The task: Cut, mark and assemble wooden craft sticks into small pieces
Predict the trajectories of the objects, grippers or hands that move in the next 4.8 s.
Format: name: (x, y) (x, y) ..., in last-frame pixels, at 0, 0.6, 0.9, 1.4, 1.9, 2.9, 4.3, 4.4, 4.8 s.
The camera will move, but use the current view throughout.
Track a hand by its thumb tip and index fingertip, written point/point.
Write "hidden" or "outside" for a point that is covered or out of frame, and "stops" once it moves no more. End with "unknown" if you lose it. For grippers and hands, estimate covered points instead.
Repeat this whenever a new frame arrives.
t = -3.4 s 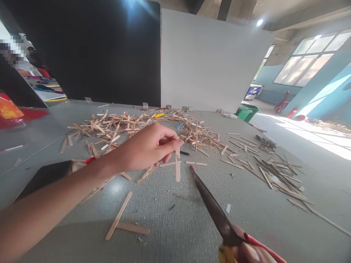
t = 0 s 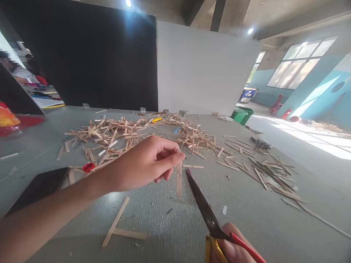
red and yellow handled scissors: hidden hidden hidden (216, 198) (217, 190) (217, 179) stops
short wooden craft stick: (179, 178) (183, 167) (190, 167) (184, 158) (172, 159) (174, 183) (175, 188) stops
slim red utility knife: (189, 173) (189, 173) (189, 173) (189, 173) (189, 173) (193, 185) (182, 200) stops
left hand: (185, 159)/(173, 174) (183, 167)/(179, 172) (184, 165)/(187, 164) (183, 158)/(185, 156) (179, 152)/(176, 161) (173, 180)/(167, 190) (173, 187)/(169, 195) stops

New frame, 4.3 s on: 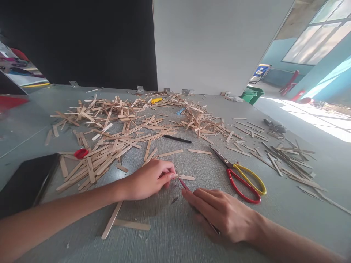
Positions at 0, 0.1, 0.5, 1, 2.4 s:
short wooden craft stick: (180, 177) (180, 177) (180, 178) (180, 177) (179, 141)
slim red utility knife: (193, 199) (193, 201) (190, 198) (189, 197) (196, 180)
left hand: (178, 176)/(173, 184) (178, 176)/(172, 185) (177, 175)/(171, 185) (178, 175)/(171, 184) (174, 146)/(168, 155)
right hand: (196, 215)/(182, 196) (196, 215)/(182, 198) (195, 214)/(184, 204) (196, 217)/(185, 205) unknown

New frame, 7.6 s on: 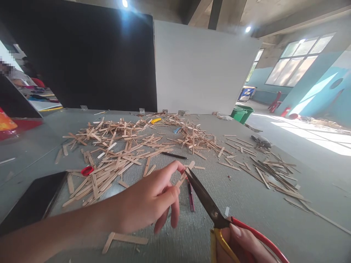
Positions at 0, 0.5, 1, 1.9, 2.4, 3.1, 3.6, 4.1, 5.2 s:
red and yellow handled scissors: hidden hidden hidden (212, 207) (213, 209) (229, 182) stops
short wooden craft stick: (185, 175) (184, 172) (185, 174) (177, 153) (181, 161) (183, 180) (166, 175) (165, 173) (168, 199)
slim red utility knife: (190, 194) (190, 194) (190, 194) (190, 194) (190, 194) (190, 194) (190, 180) (185, 185) (178, 195)
left hand: (185, 190)/(187, 173) (184, 187)/(188, 175) (183, 191)/(188, 184) (178, 171)/(180, 174) (182, 179)/(182, 164) (183, 187)/(180, 185) (171, 170)/(172, 183) (172, 170)/(172, 180) (172, 184)/(159, 194)

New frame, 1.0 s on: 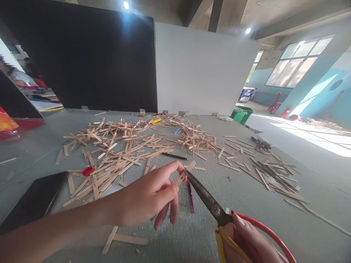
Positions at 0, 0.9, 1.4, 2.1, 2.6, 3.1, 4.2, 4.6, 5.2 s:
red and yellow handled scissors: hidden (212, 207) (213, 209) (229, 183) stops
short wooden craft stick: (185, 174) (177, 153) (181, 161) (183, 180) (166, 175) (165, 173) (168, 199) (167, 203) (165, 206)
slim red utility knife: (191, 195) (191, 195) (191, 195) (191, 195) (190, 180) (184, 184) (178, 195) (176, 196) (174, 201)
left hand: (183, 191)/(188, 184) (178, 171)/(180, 174) (182, 179)/(182, 164) (183, 187)/(180, 185) (171, 171)/(172, 183) (172, 170)/(171, 180) (172, 185)/(159, 194) (173, 190)/(161, 197) (172, 192)/(159, 198)

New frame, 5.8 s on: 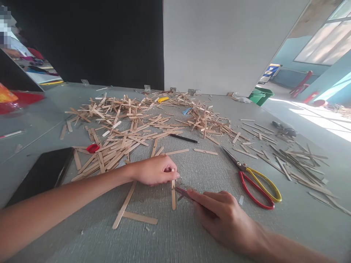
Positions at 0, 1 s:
right hand: (198, 203)/(185, 194) (205, 210)/(191, 198)

